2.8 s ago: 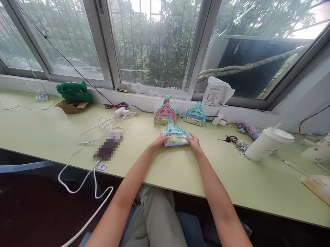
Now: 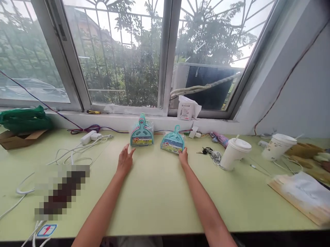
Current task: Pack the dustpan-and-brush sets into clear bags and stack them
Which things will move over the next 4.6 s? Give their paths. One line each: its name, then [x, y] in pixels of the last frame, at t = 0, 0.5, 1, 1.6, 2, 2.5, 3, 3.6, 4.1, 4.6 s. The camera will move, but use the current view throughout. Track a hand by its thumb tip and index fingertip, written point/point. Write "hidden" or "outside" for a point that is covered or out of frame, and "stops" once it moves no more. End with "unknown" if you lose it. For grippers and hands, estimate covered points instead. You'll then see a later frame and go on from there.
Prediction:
teal dustpan: hidden [147, 151] [143, 155] [152, 153] [151, 154] [157, 151] [144, 156] [150, 164] [153, 162] [149, 159]
teal hand brush: hidden [146, 148] [142, 152] [151, 151] [150, 151] [156, 149] [142, 154] [149, 161] [151, 159] [147, 157]
colorful label card: hidden [149, 160] [148, 162] [156, 161] [155, 160] [161, 156] [169, 154] [171, 156] stops
clear plastic bag: hidden [146, 152] [141, 158] [146, 157] [138, 159] [107, 161] stops
left hand: [136, 154]/[137, 148] [138, 154]/[142, 154] [136, 153]/[140, 154] [139, 158]/[142, 151] [132, 151]/[136, 150] [123, 151]/[129, 151] [134, 153]/[136, 152] [144, 157]/[148, 153] [141, 158]/[146, 151] [138, 157]/[141, 150]

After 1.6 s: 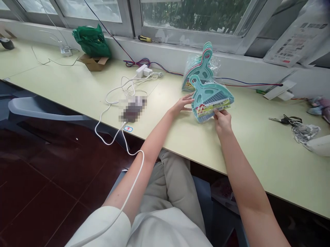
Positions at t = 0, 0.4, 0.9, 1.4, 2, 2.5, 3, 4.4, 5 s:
teal dustpan: [211, 98] [208, 99] [216, 98] [197, 99] [208, 108] [215, 105] [209, 103] [193, 113] [200, 119]
teal hand brush: [209, 95] [207, 96] [215, 95] [195, 97] [205, 106] [210, 103] [208, 100] [224, 123] [209, 122]
colorful label card: [213, 107] [212, 106] [222, 104] [230, 106] [239, 107] stops
clear plastic bag: [206, 99] [193, 99] [161, 93] stops
left hand: [195, 98]/[197, 93] [186, 90]/[188, 91] [176, 88]/[180, 91] [187, 94]/[187, 94] [204, 99]/[207, 95] [203, 98]/[208, 91] [196, 97]/[201, 89] [185, 101]/[181, 104] [195, 108]/[191, 111]
right hand: [212, 107]/[215, 108] [216, 104]/[223, 100] [223, 105]/[226, 103] [245, 106]/[232, 111] [207, 104]/[209, 103] [215, 100]/[215, 101] [214, 98]/[213, 101] [227, 111]/[228, 114] [211, 110]/[212, 111]

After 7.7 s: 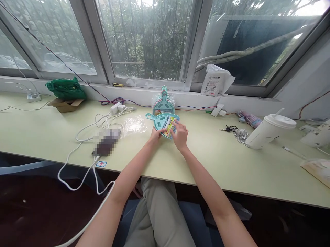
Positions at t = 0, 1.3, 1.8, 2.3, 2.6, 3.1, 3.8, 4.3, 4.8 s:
teal dustpan: [165, 124] [180, 125] [178, 126] [170, 129] [167, 130] [169, 129] [173, 123] [172, 123] [176, 118]
teal hand brush: [163, 122] [178, 123] [176, 124] [167, 128] [165, 128] [167, 127] [171, 120] [170, 121] [175, 115]
colorful label card: [171, 127] [184, 127] [183, 128] [174, 130] [172, 131] [173, 130] [177, 126] [175, 127] [179, 123]
clear plastic bag: [136, 125] [136, 125] [134, 124] [139, 124] [138, 123] [155, 118] [162, 116] [164, 116] [168, 112]
left hand: [167, 130]/[163, 123] [151, 130]/[152, 126] [141, 126]/[142, 121] [144, 132]/[147, 130] [141, 128]/[146, 123] [156, 126]/[161, 124] [165, 125]/[165, 122] [165, 125]/[164, 120] [170, 126]/[172, 124]
right hand: [171, 129]/[172, 124] [182, 128]/[186, 127] [182, 129]/[185, 127] [174, 131]/[177, 128] [172, 132]/[175, 129] [173, 131]/[175, 129] [175, 127]/[177, 126] [172, 128]/[174, 126] [176, 125]/[179, 124]

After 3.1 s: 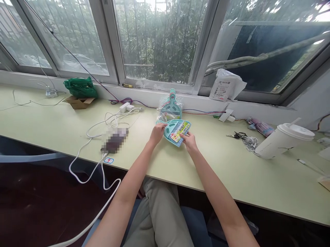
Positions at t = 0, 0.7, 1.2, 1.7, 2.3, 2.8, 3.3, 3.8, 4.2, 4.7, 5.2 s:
teal dustpan: [176, 130] [180, 125] [179, 125] [184, 120] [183, 120] [186, 123] [184, 120] [182, 122] [181, 123] [184, 122] [181, 123]
teal hand brush: [174, 128] [178, 122] [177, 123] [182, 118] [182, 117] [186, 120] [183, 117] [181, 119] [180, 120] [183, 119] [180, 120]
colorful label card: [180, 132] [184, 128] [182, 129] [187, 126] [185, 126] [186, 130] [184, 126] stops
clear plastic bag: [162, 119] [170, 118] [172, 118] [176, 114] [180, 114] [186, 115] [182, 113] [180, 114] [179, 117] [183, 117] [180, 118]
left hand: [163, 127]/[168, 125] [172, 126]/[172, 124] [172, 127]/[171, 122] [177, 128]/[179, 126] [177, 128]/[176, 126] [179, 130]/[179, 126] [179, 130]/[177, 123] [175, 127]/[177, 124] [176, 130]/[176, 124] stops
right hand: [179, 133]/[182, 131] [182, 130]/[183, 128] [179, 130]/[181, 129] [184, 128]/[186, 126] [189, 126]/[189, 126] [197, 126]/[193, 127] [189, 127]/[190, 124] [186, 128]/[188, 126] [187, 127]/[188, 127] [189, 128]/[191, 126] [184, 130]/[187, 126]

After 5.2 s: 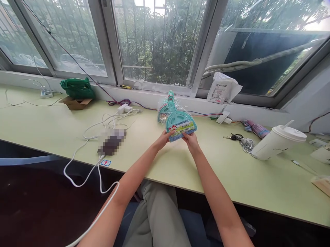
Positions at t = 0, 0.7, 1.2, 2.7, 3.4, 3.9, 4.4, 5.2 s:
teal dustpan: [179, 124] [181, 124] [180, 124] [171, 131] [176, 126] [183, 123] stops
teal hand brush: [178, 121] [180, 121] [179, 121] [170, 130] [176, 124] [183, 121] stops
colorful label card: [181, 129] [183, 130] [182, 130] [171, 135] [177, 135] [181, 131] stops
clear plastic bag: [178, 120] [180, 121] [180, 122] [171, 132] [176, 126] [183, 123] stops
left hand: [176, 131]/[176, 127] [177, 134]/[176, 129] [176, 133]/[176, 128] [164, 133]/[167, 132] [170, 135]/[172, 131] [176, 135]/[174, 124] [171, 129]/[172, 129] [172, 131]/[173, 128]
right hand: [182, 131]/[185, 127] [184, 133]/[186, 128] [184, 133]/[186, 128] [184, 137]/[181, 137] [187, 132]/[188, 132] [192, 130]/[193, 131] [192, 129]/[191, 129] [196, 129]/[195, 127]

